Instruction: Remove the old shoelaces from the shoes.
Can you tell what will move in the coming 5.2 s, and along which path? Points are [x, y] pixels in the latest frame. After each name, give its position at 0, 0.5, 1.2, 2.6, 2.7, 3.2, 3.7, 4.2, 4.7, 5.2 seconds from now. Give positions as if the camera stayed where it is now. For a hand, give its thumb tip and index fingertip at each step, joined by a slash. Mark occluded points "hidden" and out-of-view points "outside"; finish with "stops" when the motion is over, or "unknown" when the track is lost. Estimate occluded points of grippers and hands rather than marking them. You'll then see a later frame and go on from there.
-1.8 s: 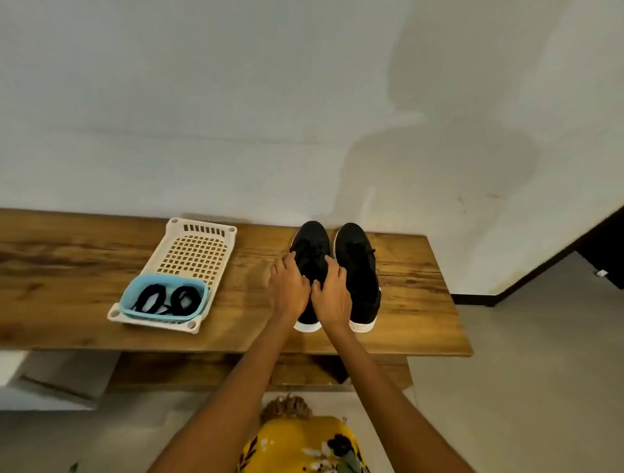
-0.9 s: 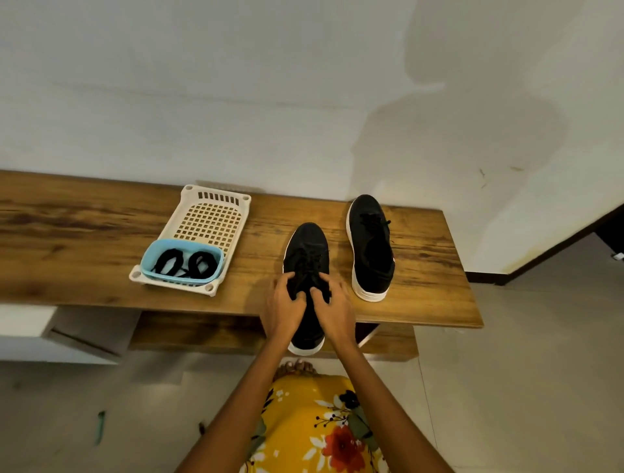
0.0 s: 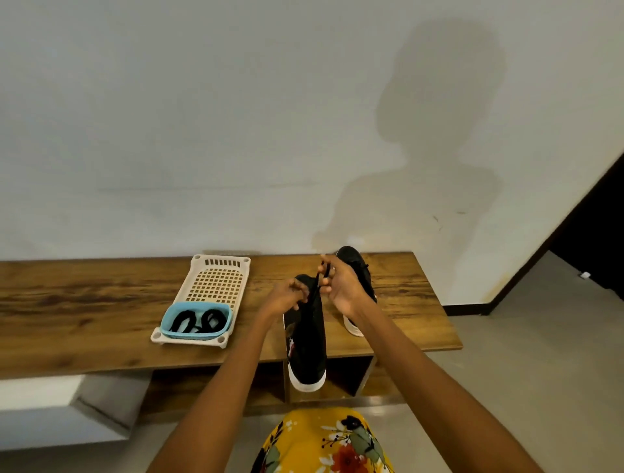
black shoelace: [317, 280] [344, 280] [303, 276] [306, 306] [305, 306] [305, 307] [311, 309] [305, 308] [297, 303] [297, 295]
left hand: [304, 295]/[307, 294] [306, 325]/[303, 308] [305, 249]/[308, 264] [303, 310]/[305, 308] [301, 310]/[304, 310] [300, 319]/[300, 304] [303, 315]/[306, 305] [282, 309]/[287, 310] [289, 304]/[293, 308] [300, 307]/[303, 310]
right hand: [322, 256]/[322, 262] [355, 231]/[340, 240] [312, 313]/[314, 296] [310, 320]/[309, 301] [307, 316]/[310, 309] [306, 328]/[313, 308] [322, 321]/[325, 310] [319, 319]/[323, 310] [303, 307]/[305, 304] [290, 281]/[291, 282]

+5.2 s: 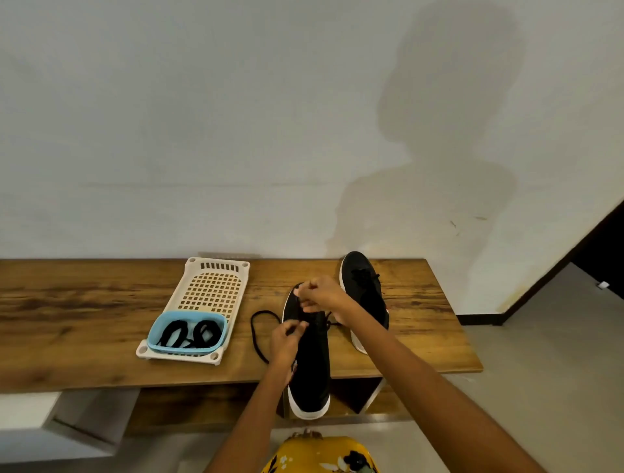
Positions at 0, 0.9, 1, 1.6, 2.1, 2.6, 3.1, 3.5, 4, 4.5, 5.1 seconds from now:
black shoelace: [301, 310] [307, 301] [301, 318] [288, 316] [301, 320] [280, 328] [299, 322] [309, 318] [309, 308] [320, 288] [312, 312]
left hand: [304, 322]/[307, 326] [300, 321]/[306, 325] [289, 321]/[296, 325] [274, 303]/[282, 308] [305, 332]/[313, 330] [276, 326]/[285, 329] [295, 344]/[299, 323] [302, 326]/[300, 316] [320, 289]/[318, 291] [308, 301]/[316, 318] [307, 303]/[316, 309]
right hand: [293, 294]/[295, 295] [305, 287]/[306, 287] [306, 325]/[313, 310] [306, 327]/[303, 315] [299, 308]/[295, 310] [315, 346]/[314, 322] [311, 323]/[316, 322] [329, 307]/[315, 329] [305, 340]/[301, 321] [333, 270]/[325, 278] [299, 319]/[298, 327]

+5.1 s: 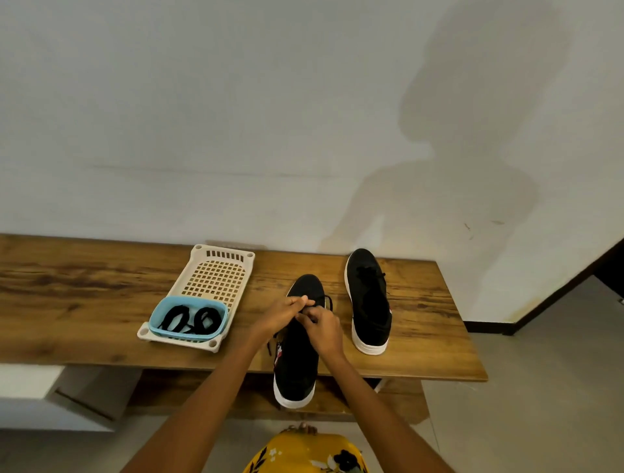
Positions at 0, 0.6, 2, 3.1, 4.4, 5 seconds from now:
black shoelace: [312, 307] [324, 312] [316, 310] [308, 295] [310, 304] [311, 317]
left hand: [307, 297]/[317, 304] [293, 333]/[299, 313] [297, 317]/[303, 308] [304, 301]/[302, 306] [306, 302]/[308, 297] [289, 323]/[292, 310]
right hand: [299, 313]/[297, 321] [330, 297]/[325, 304] [322, 302]/[311, 316] [310, 294]/[307, 296] [310, 304]/[307, 314] [309, 329]/[319, 316]

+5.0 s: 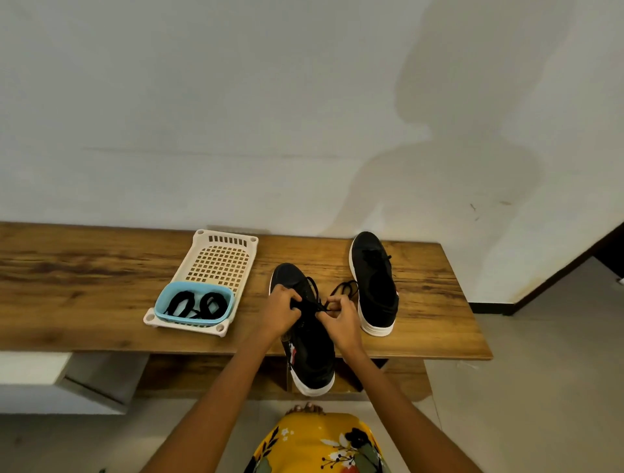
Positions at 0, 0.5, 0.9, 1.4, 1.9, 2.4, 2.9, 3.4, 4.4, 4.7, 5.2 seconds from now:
black shoelace: [318, 300] [307, 296] [303, 291] [295, 284] [293, 267] [277, 293] [273, 269] [292, 290] [298, 284] [291, 287] [301, 278]
left hand: [296, 306]/[299, 294] [276, 289]/[277, 293] [302, 306]/[304, 300] [289, 295]/[295, 298] [299, 299]/[307, 302] [291, 291]/[297, 295] [295, 309]/[306, 302] [298, 309]/[288, 296] [288, 274]/[306, 292] [298, 289]/[305, 296] [305, 273]/[304, 283]
right hand: [317, 312]/[326, 299] [312, 313]/[301, 293] [299, 275]/[304, 287] [294, 272]/[298, 273] [286, 241]/[296, 259] [295, 298]/[298, 295] [284, 258]/[287, 264] [307, 312]/[315, 291] [307, 298]/[305, 294] [298, 283]/[308, 293] [312, 283]/[305, 279]

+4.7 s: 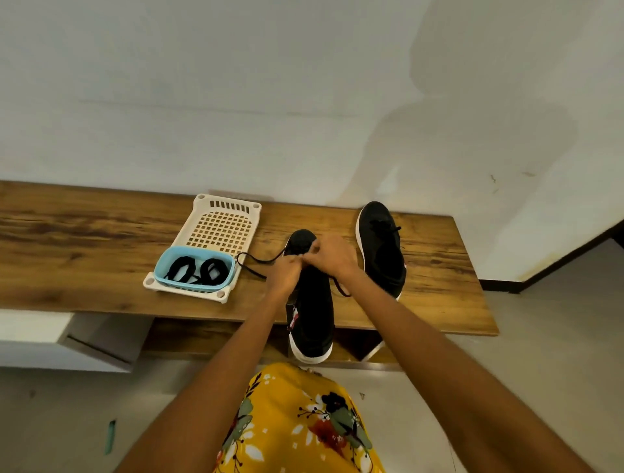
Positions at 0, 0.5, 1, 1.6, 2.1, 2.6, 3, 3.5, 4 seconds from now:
black shoelace: [294, 256] [305, 246] [307, 230] [301, 242] [301, 231] [287, 252] [281, 246] [312, 247] [307, 239]
left hand: [301, 258]/[308, 265] [309, 242]/[308, 252] [317, 262]/[319, 263] [306, 229]/[314, 234] [310, 266]/[308, 256] [299, 273]/[292, 258] [291, 275]/[296, 259] [309, 250]/[310, 250] [303, 246]/[304, 259]
right hand: [302, 251]/[312, 262] [316, 252]/[309, 248] [311, 198]/[307, 198] [313, 262]/[316, 266] [311, 208]/[312, 218] [313, 279]/[309, 257] [310, 252]/[313, 251] [321, 255]/[311, 256] [305, 251]/[305, 265]

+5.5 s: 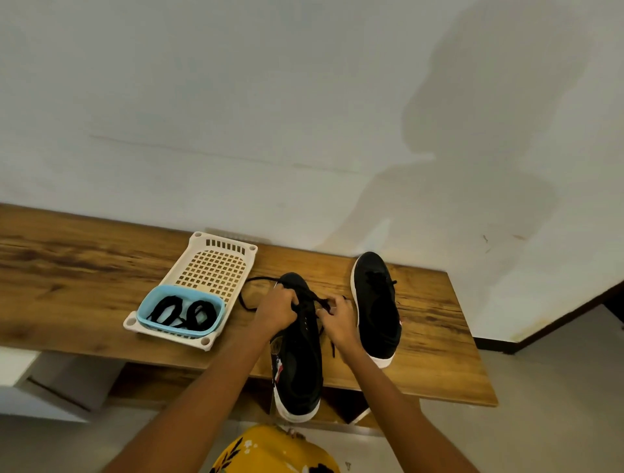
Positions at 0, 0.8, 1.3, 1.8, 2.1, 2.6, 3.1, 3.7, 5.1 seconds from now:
black shoelace: [310, 296] [311, 297] [317, 299] [325, 284] [316, 297] [306, 290] [307, 294] [310, 295] [322, 296]
left hand: [292, 308]/[297, 299] [312, 289]/[310, 284] [298, 311]/[297, 311] [326, 252]/[328, 264] [301, 273]/[303, 306] [299, 293]/[303, 292] [280, 292]/[276, 284] [271, 302]/[264, 307] [290, 293]/[288, 303]
right hand: [318, 308]/[323, 299] [293, 304]/[292, 315] [322, 279]/[317, 281] [292, 303]/[288, 310] [312, 272]/[305, 277] [305, 298]/[305, 296] [297, 301]/[296, 311] [306, 302]/[312, 298] [322, 298]/[331, 296]

